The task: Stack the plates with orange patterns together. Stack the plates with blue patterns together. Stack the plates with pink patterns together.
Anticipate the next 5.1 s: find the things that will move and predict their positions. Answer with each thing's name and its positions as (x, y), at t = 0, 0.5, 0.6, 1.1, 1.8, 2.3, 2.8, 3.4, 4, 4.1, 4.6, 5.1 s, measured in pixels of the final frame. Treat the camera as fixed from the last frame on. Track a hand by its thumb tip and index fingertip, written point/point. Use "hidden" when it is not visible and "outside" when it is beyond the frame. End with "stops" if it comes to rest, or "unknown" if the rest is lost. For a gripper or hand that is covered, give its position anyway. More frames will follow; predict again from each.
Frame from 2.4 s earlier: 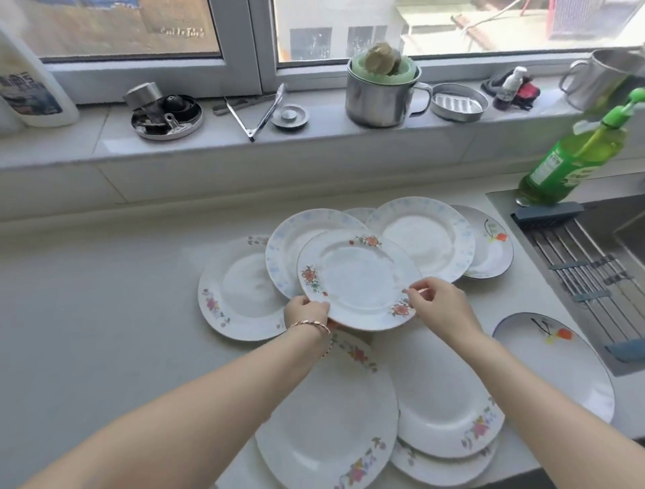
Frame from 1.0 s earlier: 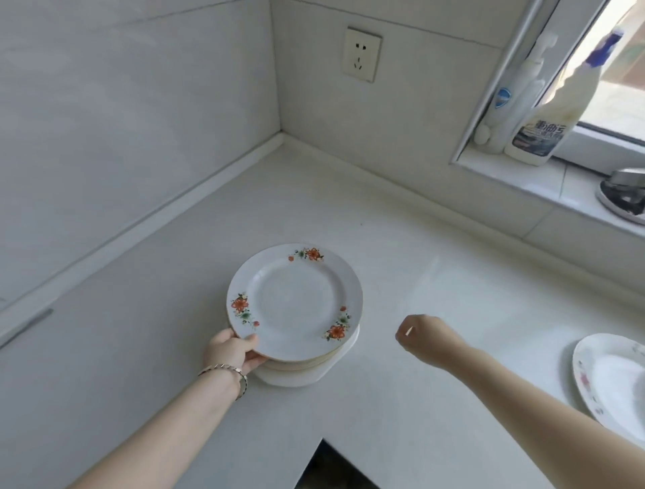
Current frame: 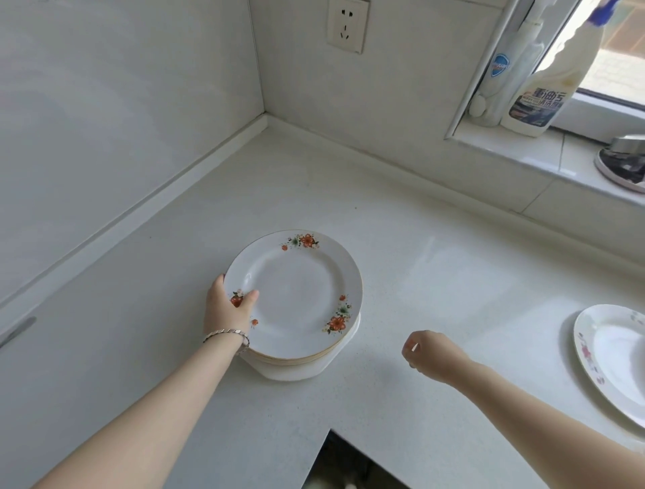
white plate with orange flowers: (292, 294) (273, 289) (273, 289) (273, 289) (273, 289) (273, 289) (273, 289) hidden hidden hidden hidden hidden
white plate with blue rim pattern: outside outside outside outside outside outside (372, 275) (299, 285) (290, 290) (289, 290) (282, 289) (282, 289)
left hand: (253, 291)/(234, 278) (321, 287)/(301, 265) (384, 297)/(378, 291) outside outside (617, 368)/(628, 357) (327, 308)/(330, 297) (259, 319)/(258, 308) (247, 311)/(230, 332) (246, 300)/(219, 301) (284, 303)/(264, 270) (473, 328)/(479, 340)
right hand: (407, 349)/(404, 355) (442, 353)/(438, 359) (465, 354)/(461, 361) outside outside outside (474, 338)/(472, 347) (417, 307)/(413, 318) (422, 321)/(417, 329) (422, 322)/(419, 331) (431, 341)/(428, 350) (583, 381)/(575, 389)

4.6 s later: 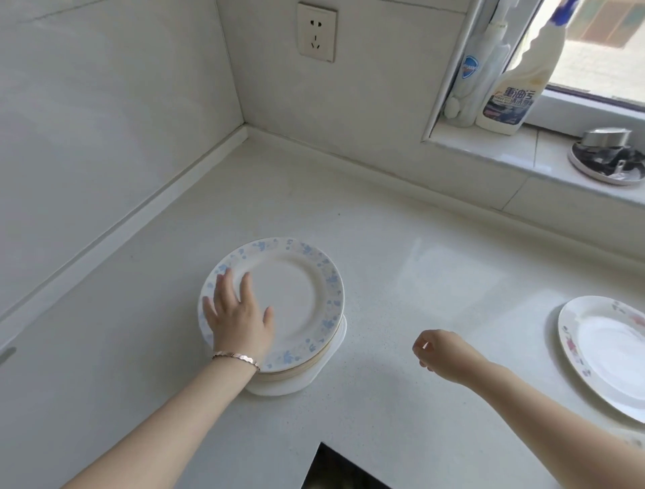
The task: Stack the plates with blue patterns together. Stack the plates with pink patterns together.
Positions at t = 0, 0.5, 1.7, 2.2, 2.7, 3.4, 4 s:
white plate with pink flowers: (610, 355) (610, 355) (574, 332) (359, 271) (288, 297) (278, 296) (265, 300)
left hand: (267, 317)/(246, 285) (457, 330)/(463, 342) (428, 339)/(440, 350) (268, 377)/(275, 391) (191, 383)/(197, 391) (211, 390)/(217, 399) (395, 382)/(400, 395)
right hand: (417, 346)/(414, 355) (567, 376)/(559, 385) outside (417, 291)/(421, 285) (330, 309)/(336, 307) (324, 303)/(346, 302) (491, 376)/(488, 382)

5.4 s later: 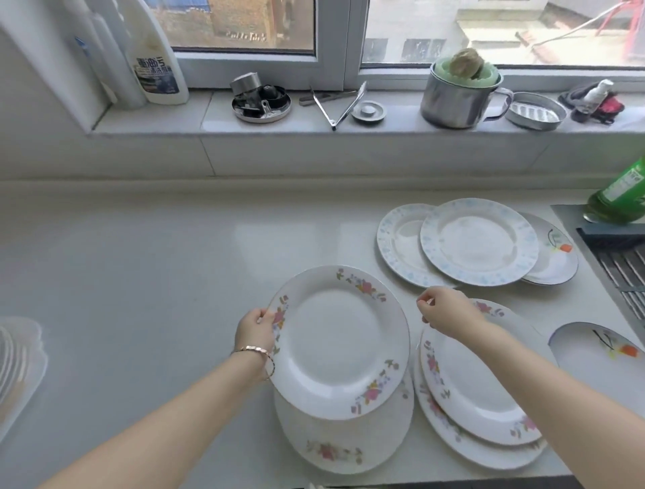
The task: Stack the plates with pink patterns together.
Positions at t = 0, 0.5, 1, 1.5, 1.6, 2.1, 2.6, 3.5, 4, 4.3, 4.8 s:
white plate with pink flowers: (338, 341) (89, 303) outside outside outside outside outside stops
white plate with pink flowers: (343, 436) (343, 436) (343, 436) (343, 436) (343, 436) (343, 436) (343, 436) (343, 436) (315, 372) (188, 334) outside
left hand: (271, 314)/(276, 323) outside outside outside outside outside outside (234, 336)/(239, 344) (165, 366)/(173, 369) (52, 413)/(58, 420) outside
right hand: (423, 301)/(418, 307) (240, 295)/(240, 303) (89, 319)/(91, 327) (74, 316)/(72, 327) (76, 318)/(73, 328) (86, 336)/(96, 341) (120, 339)/(125, 346) (361, 329)/(373, 325) (318, 299)/(331, 313) (219, 263)/(225, 285) outside

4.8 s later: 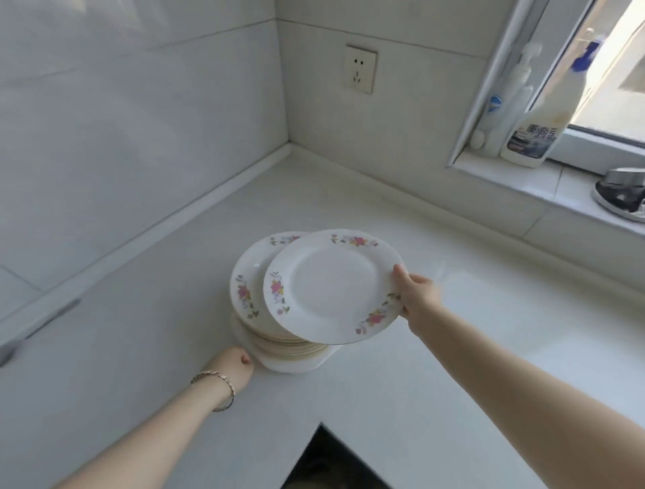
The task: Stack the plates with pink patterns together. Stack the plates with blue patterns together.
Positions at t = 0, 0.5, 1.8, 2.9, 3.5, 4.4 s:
white plate with pink flowers: (336, 286) (304, 291) (245, 282) stops
white plate with blue rim pattern: outside outside outside outside outside (337, 258)
left hand: (240, 359)/(244, 372) (224, 350)/(226, 358) (451, 374)/(451, 385) outside outside (295, 286)/(294, 281)
right hand: (395, 267)/(391, 283) (353, 272)/(358, 286) (527, 389)/(518, 390) outside outside (447, 323)/(440, 329)

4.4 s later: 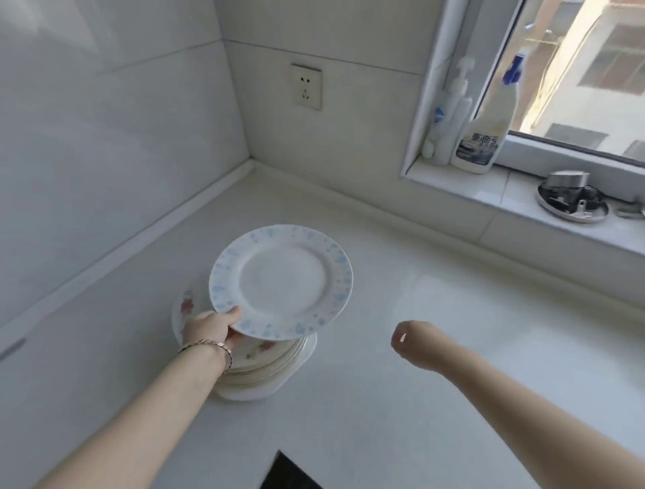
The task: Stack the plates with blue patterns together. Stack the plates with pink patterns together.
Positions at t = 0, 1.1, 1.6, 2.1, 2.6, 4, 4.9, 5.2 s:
white plate with blue rim pattern: (281, 281) (244, 306) (248, 301) stops
white plate with pink flowers: outside outside outside outside outside outside (260, 303) (255, 306)
left hand: (240, 313)/(237, 309) (203, 330)/(171, 326) (203, 322)/(177, 308) (465, 371)/(465, 374) outside (477, 431)/(492, 449) (163, 385)/(166, 392) (153, 385)/(155, 390)
right hand: (397, 338)/(393, 343) (368, 347)/(368, 354) (369, 354)/(369, 361) (554, 436)/(550, 446) outside outside (314, 292)/(310, 299) (311, 295)/(310, 307)

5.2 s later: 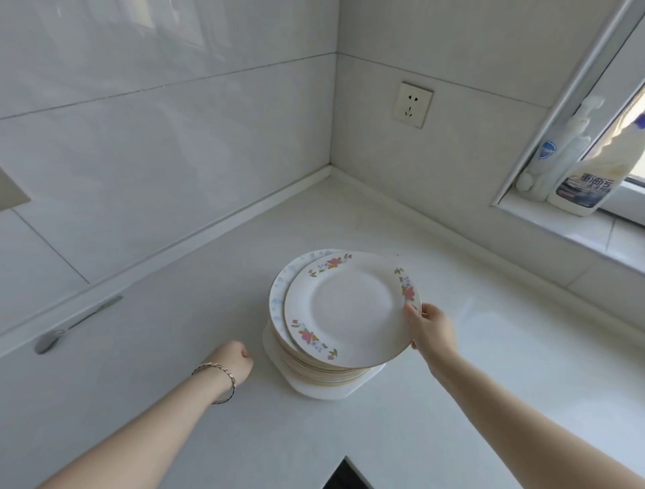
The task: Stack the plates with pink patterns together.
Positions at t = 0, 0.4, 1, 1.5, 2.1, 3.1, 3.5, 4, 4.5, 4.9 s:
white plate with pink flowers: (352, 309) (336, 305) (335, 303) (296, 293) (296, 293) (296, 293) (296, 293) (296, 293) (296, 293) hidden
white plate with pink flowers: hidden hidden hidden hidden hidden outside outside (372, 312) (354, 305) (335, 303)
left hand: (238, 363)/(243, 369) (236, 366)/(243, 372) (274, 375)/(275, 386) (376, 400)/(377, 411) outside outside (403, 423)/(414, 439) (259, 376)/(265, 390) (251, 363)/(255, 372) (255, 371)/(258, 380)
right hand: (408, 309)/(407, 321) (384, 312)/(402, 306) (377, 306)/(392, 302) (509, 413)/(500, 419) outside outside outside (424, 291)/(422, 299) (396, 297)/(403, 302) (379, 298)/(388, 299)

